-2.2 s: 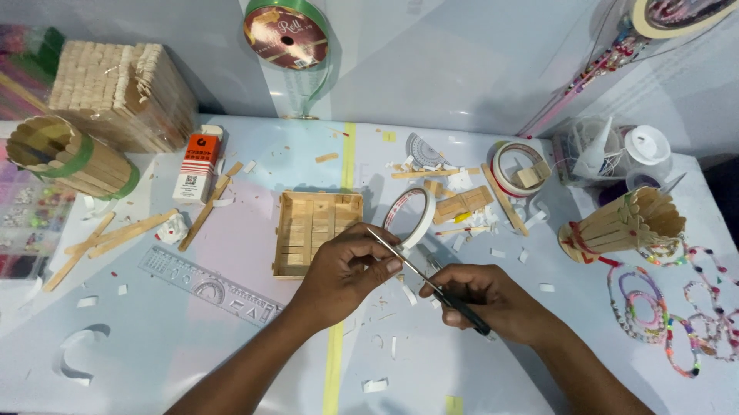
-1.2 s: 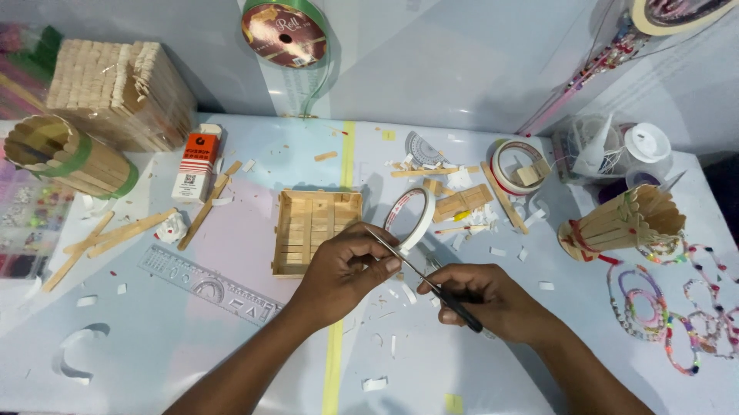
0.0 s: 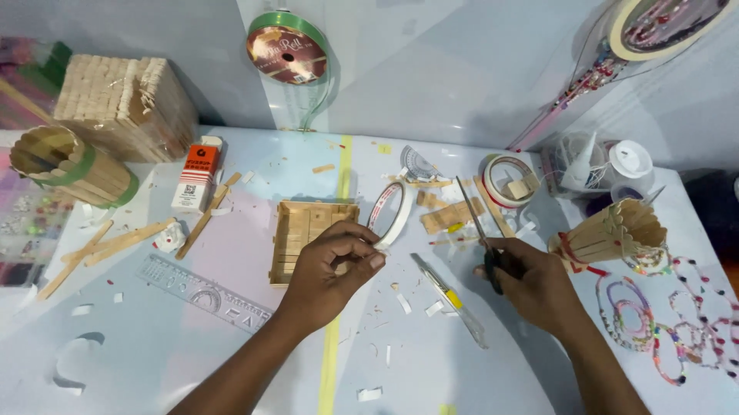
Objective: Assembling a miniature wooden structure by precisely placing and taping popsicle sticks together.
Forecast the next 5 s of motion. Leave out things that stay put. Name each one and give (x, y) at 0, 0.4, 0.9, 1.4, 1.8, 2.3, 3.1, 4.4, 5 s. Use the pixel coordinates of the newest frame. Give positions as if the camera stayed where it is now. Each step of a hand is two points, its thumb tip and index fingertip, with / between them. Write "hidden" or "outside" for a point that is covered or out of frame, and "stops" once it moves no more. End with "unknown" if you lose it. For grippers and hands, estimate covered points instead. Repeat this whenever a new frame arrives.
black-handled scissors: (483, 240) (460, 258) (453, 256) (440, 252) stops
white double-sided tape roll: (389, 214) (389, 213) (408, 233) (401, 223) (394, 223) stops
clear and yellow utility knife: (450, 297) (450, 297) (450, 297) (450, 297) hidden hidden (447, 273) (405, 269) (411, 275)
small stick piece with white tape: (378, 251) (378, 251) (389, 269) (351, 225) (374, 243) (384, 270) (363, 234) (377, 248) (380, 250)
left hand: (381, 260)/(379, 264) (381, 260)/(379, 263) (390, 280)/(390, 283) (346, 232)/(351, 230) (368, 246)/(370, 242) (380, 269)/(389, 272) (359, 243)/(361, 238) (369, 257)/(374, 251) (374, 259)/(378, 251)
right hand: (491, 271)/(490, 244) (479, 283)/(472, 256) (433, 243)/(416, 223) (424, 219)/(420, 205) (385, 254)/(384, 233) (382, 271)/(379, 262) (444, 279)/(449, 280) (391, 265)/(384, 236) (398, 258)/(385, 239)

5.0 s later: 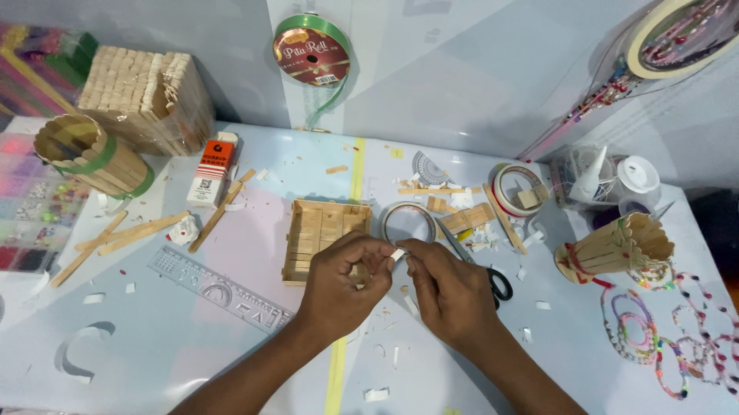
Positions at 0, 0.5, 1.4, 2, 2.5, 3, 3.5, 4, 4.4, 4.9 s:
clear and yellow utility knife: (430, 279) (432, 278) (432, 275) (436, 270) (441, 268) (435, 278) (435, 277) (448, 278) (453, 271) (426, 285)
left hand: (390, 262)/(395, 254) (382, 258)/(388, 247) (384, 258)/(390, 247) (386, 257)/(391, 247) (382, 258)/(390, 247) (386, 253)/(388, 252) (382, 252)/(377, 252) (393, 265)/(396, 271) (383, 263)/(396, 264) (384, 253)/(393, 253)
right hand: (415, 262)/(403, 243) (415, 267)/(411, 227) (411, 268)/(410, 228) (417, 266)/(416, 226) (424, 262)/(408, 245) (413, 271)/(404, 249) (415, 270)/(406, 255) (413, 269)/(416, 278) (436, 264)/(422, 228) (407, 274)/(410, 229)

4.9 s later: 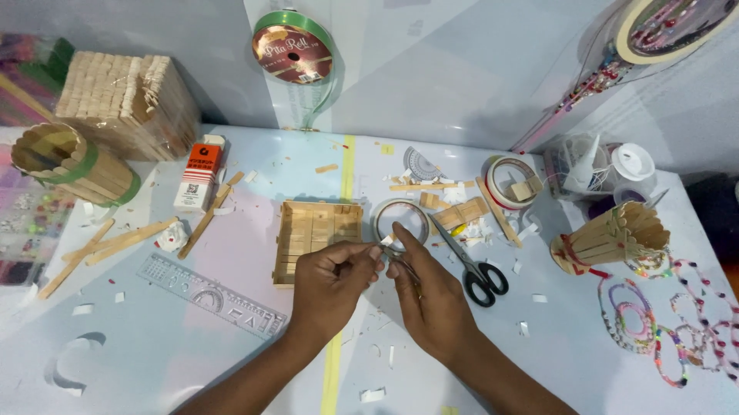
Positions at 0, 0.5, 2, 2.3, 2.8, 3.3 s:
clear and yellow utility knife: (416, 284) (418, 275) (440, 266) (435, 267) (427, 270) (429, 278)
small stick piece with white tape: (387, 241) (386, 245) (388, 247) (394, 257) (375, 244) (386, 253)
right hand: (397, 273)/(399, 228) (402, 271)/(401, 227) (421, 253)/(410, 229) (412, 254)/(401, 250) (406, 260)/(388, 258) (408, 266)/(397, 254)

